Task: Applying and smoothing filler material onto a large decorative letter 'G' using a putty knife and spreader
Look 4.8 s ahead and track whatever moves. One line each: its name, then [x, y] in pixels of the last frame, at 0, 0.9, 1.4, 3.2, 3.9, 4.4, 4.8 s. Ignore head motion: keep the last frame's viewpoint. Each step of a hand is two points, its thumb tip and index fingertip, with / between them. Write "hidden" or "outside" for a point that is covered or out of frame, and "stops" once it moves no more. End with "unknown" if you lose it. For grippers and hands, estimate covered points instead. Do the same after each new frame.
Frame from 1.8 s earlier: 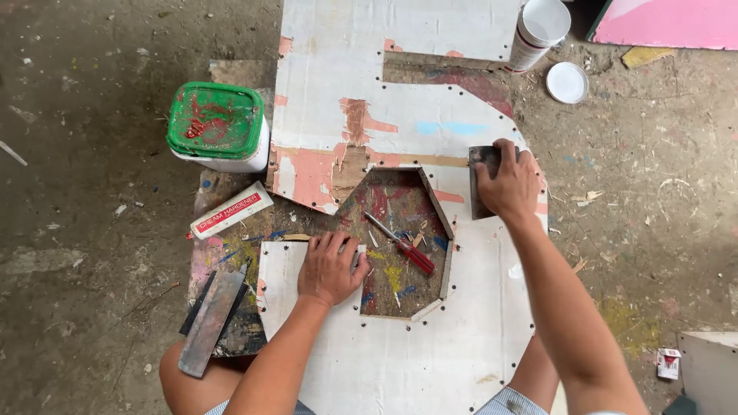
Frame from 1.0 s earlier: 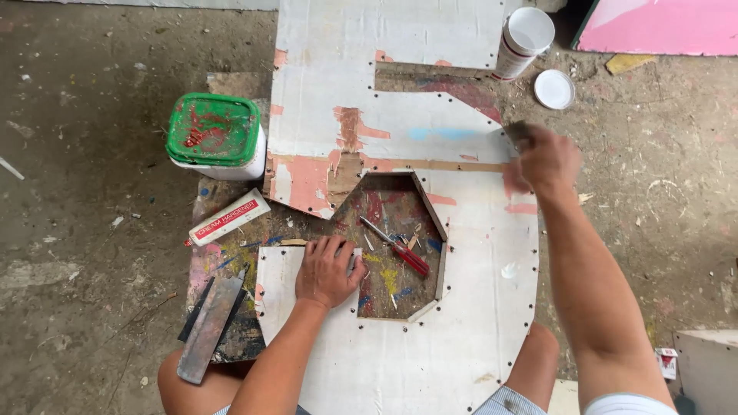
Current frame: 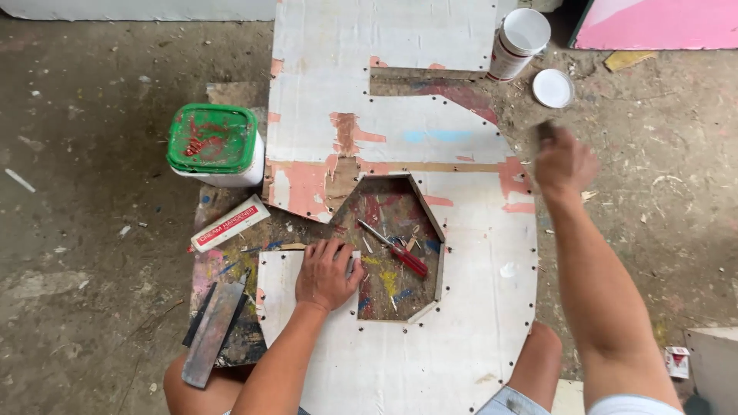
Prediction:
stained rectangular metal scraper: [547, 141] [511, 160] [490, 191] hidden outside [569, 276] [557, 278]
left hand: [358, 263]/[351, 252] [356, 262]/[350, 251] [355, 261]/[350, 252] [448, 241]/[448, 241] [446, 249]/[439, 258] [357, 271]/[346, 249] [354, 270]/[344, 250]
right hand: [546, 139]/[548, 137] [500, 140]/[513, 121] [467, 161]/[471, 157] unknown

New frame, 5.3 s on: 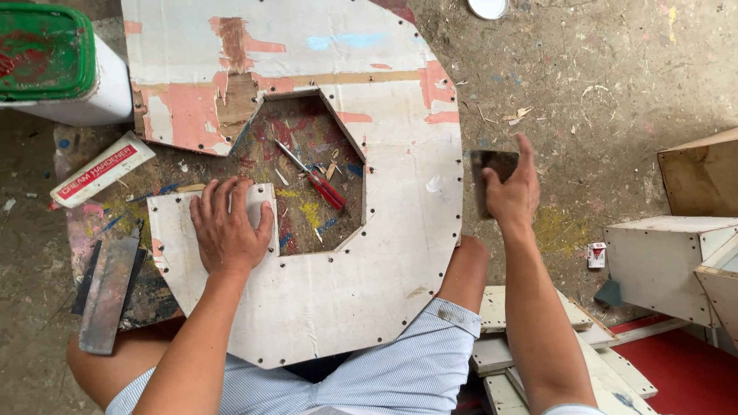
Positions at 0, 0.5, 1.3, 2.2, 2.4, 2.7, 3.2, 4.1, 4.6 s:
stained rectangular metal scraper: [494, 183] [488, 199] [394, 214] [307, 205] [295, 185] [301, 172] stops
black rectangular spreader: [108, 282] [108, 282] [108, 282] [84, 293] [121, 301] [255, 260] [328, 229] [383, 218] [364, 135]
long gray metal putty blade: [108, 294] [108, 294] [108, 294] [104, 309] [135, 304] [276, 275] [341, 245] [261, 193] [219, 221]
left hand: [263, 206]/[249, 186] [264, 207]/[250, 186] [180, 222]/[164, 203] [108, 290]/[64, 313] [140, 284]/[95, 286] [266, 252]/[256, 252] [316, 213]/[318, 217] [276, 211]/[263, 198] [237, 208]/[222, 183]
right hand: [489, 171]/[515, 138] [475, 200]/[460, 176] [386, 215]/[392, 192] [301, 245]/[311, 207] [322, 210]/[317, 186] [276, 259]/[290, 225] [332, 230]/[340, 217] [393, 220]/[398, 183] [343, 139]/[358, 119]

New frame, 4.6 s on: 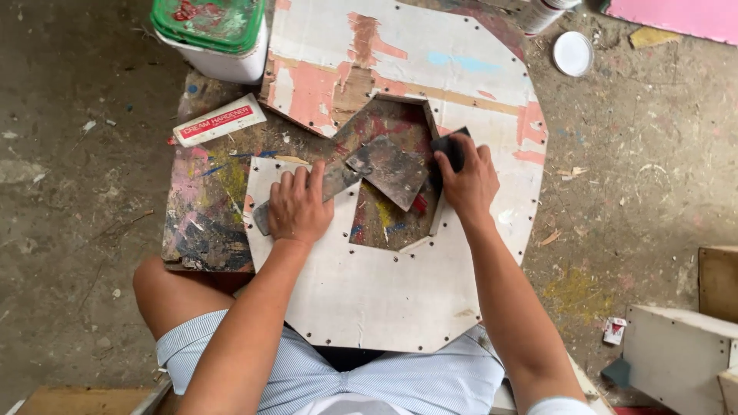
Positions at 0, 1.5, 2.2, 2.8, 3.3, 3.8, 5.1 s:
black rectangular spreader: [453, 154] [551, 219] [553, 215] [558, 216] [553, 214] [568, 216] [459, 202]
right hand: [436, 153]/[453, 139] [537, 196]/[566, 206] [542, 193]/[571, 198] [534, 205]/[567, 204] [535, 200]/[565, 204] [542, 193]/[574, 199] [437, 207]/[452, 185]

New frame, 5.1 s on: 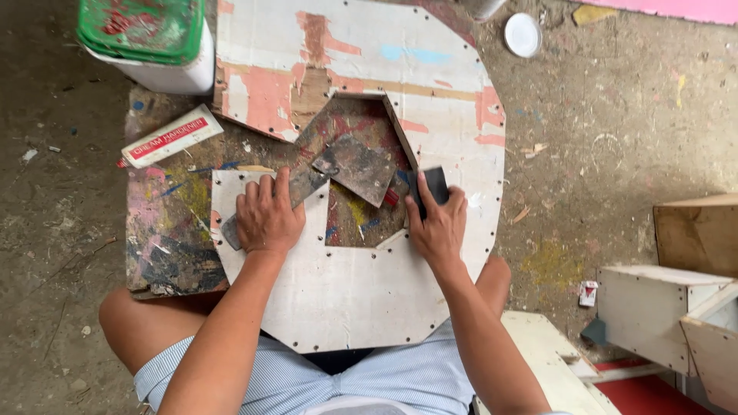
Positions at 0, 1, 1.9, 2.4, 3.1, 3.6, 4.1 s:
stained rectangular metal scraper: [355, 169] [355, 169] [483, 177] [491, 181] [488, 185] [508, 171] [490, 173]
black rectangular spreader: [429, 191] [419, 174] [367, 218] stops
right hand: [408, 198]/[421, 175] [401, 187]/[413, 160] [484, 199]/[481, 170] [491, 200]/[495, 171] [500, 208]/[497, 175] [513, 189]/[520, 160] [491, 192]/[495, 164]

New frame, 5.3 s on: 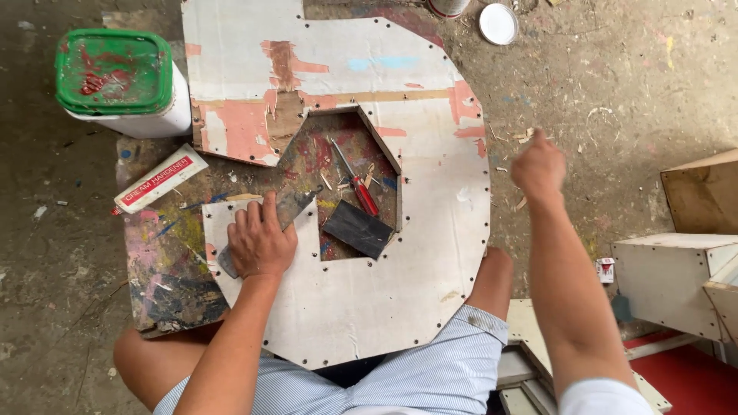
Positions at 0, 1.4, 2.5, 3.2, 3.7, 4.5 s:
right hand: [522, 156]/[526, 140] [492, 150]/[503, 136] [491, 142]/[506, 124] [502, 136]/[506, 125] [479, 144]/[477, 136] [491, 140]/[498, 134]

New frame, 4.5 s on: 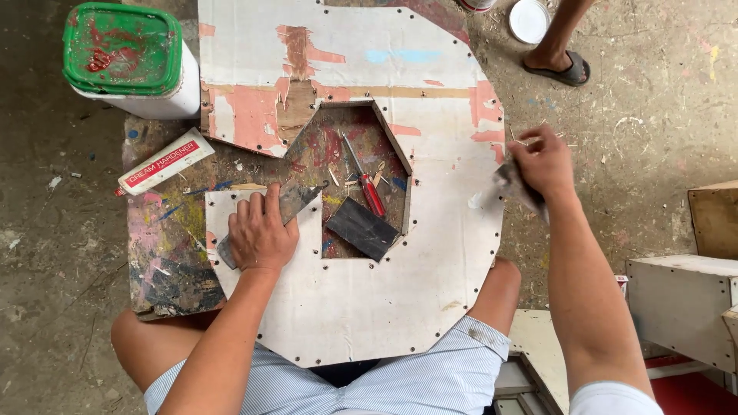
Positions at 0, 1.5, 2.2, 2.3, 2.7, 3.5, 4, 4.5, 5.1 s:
stained rectangular metal scraper: [520, 187] [533, 165] [514, 205] [509, 206] [513, 186] [515, 195] [520, 204] [527, 187] [520, 184]
right hand: [510, 148]/[518, 143] [506, 155]/[511, 142] [501, 176]/[517, 173] [502, 175]/[517, 173] [509, 155]/[526, 148] [511, 163]/[522, 159] [516, 150]/[512, 161] [525, 139]/[523, 149] [510, 155]/[532, 150]

